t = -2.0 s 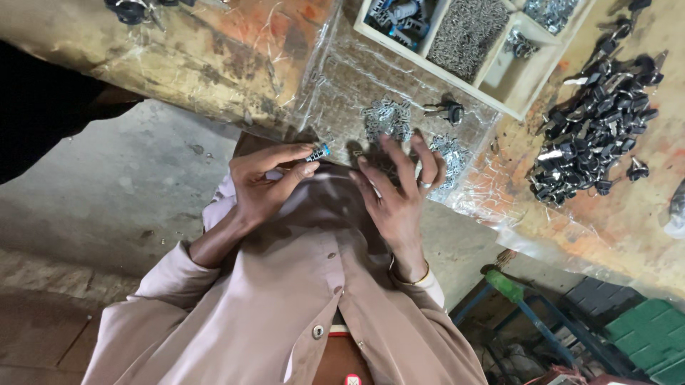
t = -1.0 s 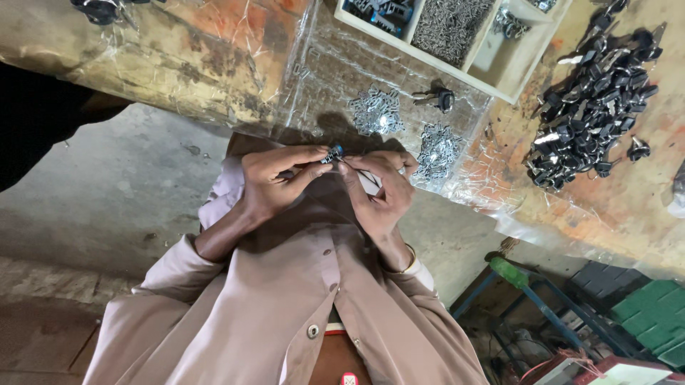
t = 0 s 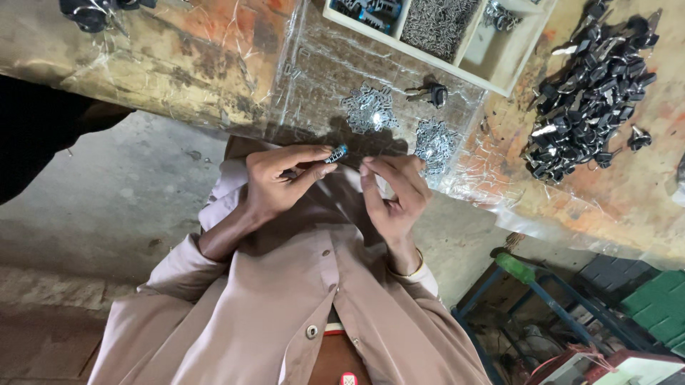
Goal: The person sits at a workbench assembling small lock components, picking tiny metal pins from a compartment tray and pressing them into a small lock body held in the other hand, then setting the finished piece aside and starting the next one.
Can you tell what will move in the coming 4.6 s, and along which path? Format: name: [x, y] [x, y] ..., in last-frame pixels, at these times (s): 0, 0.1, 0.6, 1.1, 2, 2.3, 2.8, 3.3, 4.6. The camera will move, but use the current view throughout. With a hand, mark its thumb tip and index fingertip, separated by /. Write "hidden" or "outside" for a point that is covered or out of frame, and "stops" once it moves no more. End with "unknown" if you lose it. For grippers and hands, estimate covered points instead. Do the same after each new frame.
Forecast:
blue-tipped lock cylinder: [337, 154] [337, 154] [339, 154] [342, 157] [341, 157] [344, 159] [345, 158] stops
left hand: [327, 166]/[326, 149] [327, 166]/[326, 149] [325, 165]/[327, 148] [327, 170]/[333, 159] [331, 169]/[329, 153] [335, 169]/[334, 153] [335, 169]/[335, 153] [337, 175]/[338, 159] [335, 172]/[337, 159]
right hand: [365, 167]/[369, 160] [361, 168]/[365, 159] [350, 166]/[359, 147] [345, 171]/[351, 161] [374, 177]/[383, 167] [372, 182]/[377, 180] [352, 171]/[365, 163] [375, 170]/[393, 149] [362, 176]/[363, 161]

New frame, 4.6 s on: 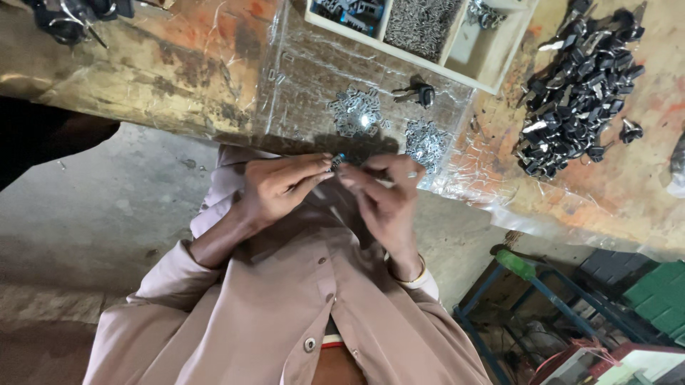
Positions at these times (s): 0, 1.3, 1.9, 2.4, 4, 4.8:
blue-tipped lock cylinder: [337, 161] [338, 158] [338, 176] [336, 157] hidden hidden
pair of black-headed keys: [420, 93] [420, 93] [420, 93] [440, 104] hidden hidden
left hand: [325, 173]/[325, 159] [326, 172]/[326, 155] [334, 182]/[339, 168] [329, 161]/[335, 148] [319, 172]/[314, 155] [349, 6]/outside
right hand: [352, 176]/[352, 160] [345, 173]/[353, 162] [412, 119]/[425, 100] [431, 118]/[454, 110] outside [597, 69]/[601, 53]

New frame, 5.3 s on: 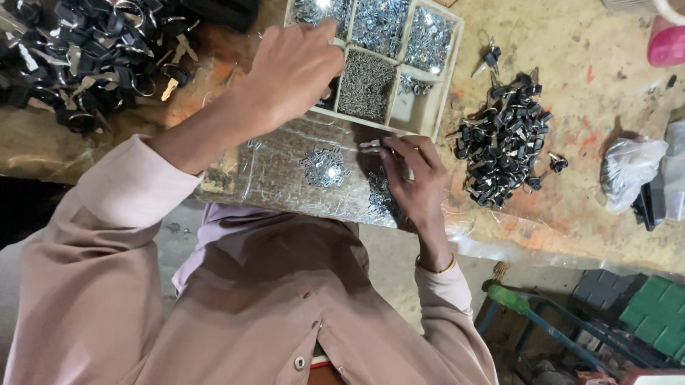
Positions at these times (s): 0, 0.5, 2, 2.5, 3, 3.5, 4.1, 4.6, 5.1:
pair of black-headed keys: [381, 145] hidden [381, 126] stops
left hand: [314, 85]/[313, 77] [323, 80]/[319, 71] [361, 81]/[359, 61] stops
right hand: [387, 152]/[393, 142] [389, 119]/[391, 110] [379, 75]/[377, 64] [385, 71]/[391, 60] [377, 77]/[376, 65] [373, 79]/[377, 68] [373, 80]/[376, 68] [373, 82]/[373, 70] [376, 79]/[380, 69]

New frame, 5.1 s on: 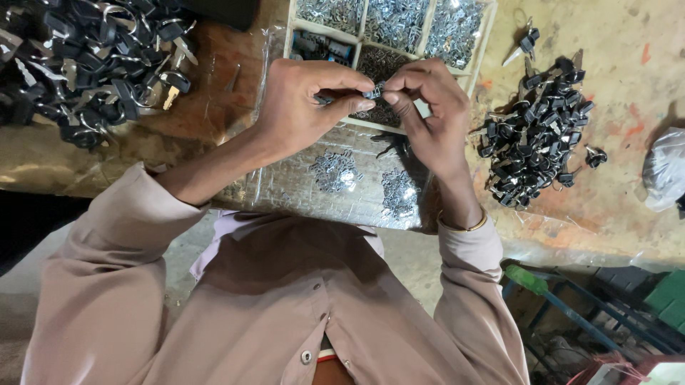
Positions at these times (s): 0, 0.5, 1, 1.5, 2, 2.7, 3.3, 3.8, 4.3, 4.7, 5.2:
right hand: [388, 95]/[392, 84] [392, 91]/[393, 82] [387, 90]/[391, 82] [386, 89]/[387, 83] [388, 93]/[388, 84] [386, 99]/[393, 89] [377, 101]/[373, 93] [376, 103]/[373, 92] [389, 96]/[394, 86] [389, 88]/[389, 80] [380, 95]/[384, 86]

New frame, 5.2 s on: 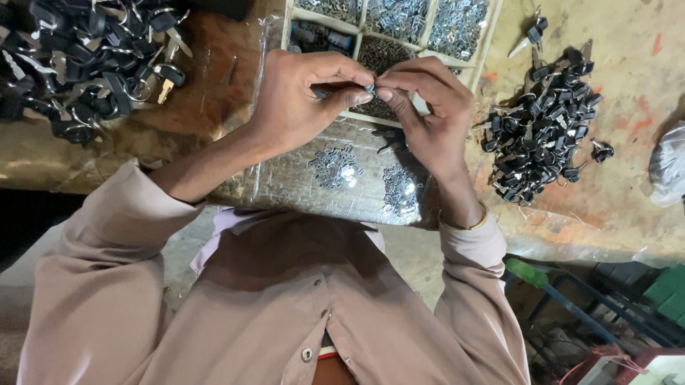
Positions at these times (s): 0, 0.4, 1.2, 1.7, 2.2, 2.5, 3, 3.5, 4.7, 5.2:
blue-tipped lock cylinder: [370, 90] [376, 90] [376, 82] [378, 86] [371, 90] [373, 88] [374, 89] [324, 194] [333, 220] [332, 221]
left hand: [365, 93]/[369, 76] [364, 93]/[369, 79] [364, 87]/[363, 71] [365, 91]/[364, 74] [360, 91]/[366, 81] [360, 91]/[367, 81] [363, 93]/[365, 77] [309, 198]/[305, 189] [321, 230]/[322, 217] [322, 231]/[322, 219]
right hand: [382, 88]/[386, 78] [390, 86]/[383, 79] [397, 74]/[408, 71] [391, 82]/[392, 72] [380, 94]/[383, 82] [391, 85]/[391, 74] [412, 157]/[418, 151] [354, 224]/[373, 204] [342, 232]/[356, 210] [355, 237]/[375, 214]

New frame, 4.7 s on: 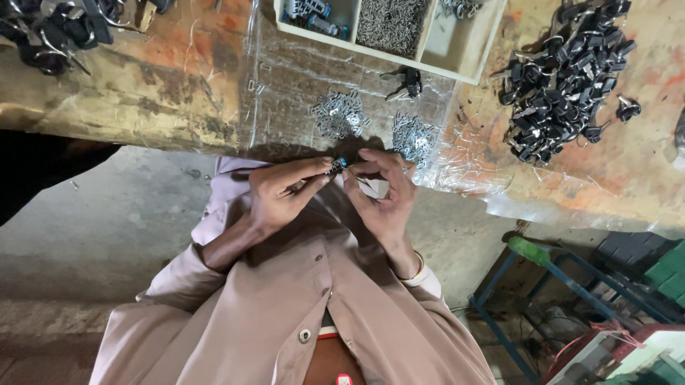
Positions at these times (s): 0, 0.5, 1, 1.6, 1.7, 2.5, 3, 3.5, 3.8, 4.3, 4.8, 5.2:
blue-tipped lock cylinder: [337, 166] [336, 166] [334, 166] [330, 165] [326, 164] [322, 165] [322, 163] [324, 165] [317, 163] [272, 157] [286, 156] [285, 156]
left hand: [324, 177]/[325, 162] [325, 177]/[325, 163] [325, 176]/[324, 159] [320, 176]/[320, 162] [317, 175]/[316, 161] [313, 174]/[311, 159] [313, 174]/[311, 158] [311, 176]/[312, 162] [302, 175]/[304, 164] [267, 170]/[259, 156] [279, 170]/[273, 155] [273, 171]/[270, 158]
right hand: [347, 177]/[363, 151] [360, 182]/[384, 155] [355, 185]/[355, 177] [344, 170]/[355, 161] [345, 171]/[360, 152] [345, 184]/[362, 156] [342, 190]/[344, 183] [330, 175]/[343, 160] [319, 176]/[319, 165] [306, 173]/[302, 165] [289, 169]/[292, 163] [284, 171]/[284, 160]

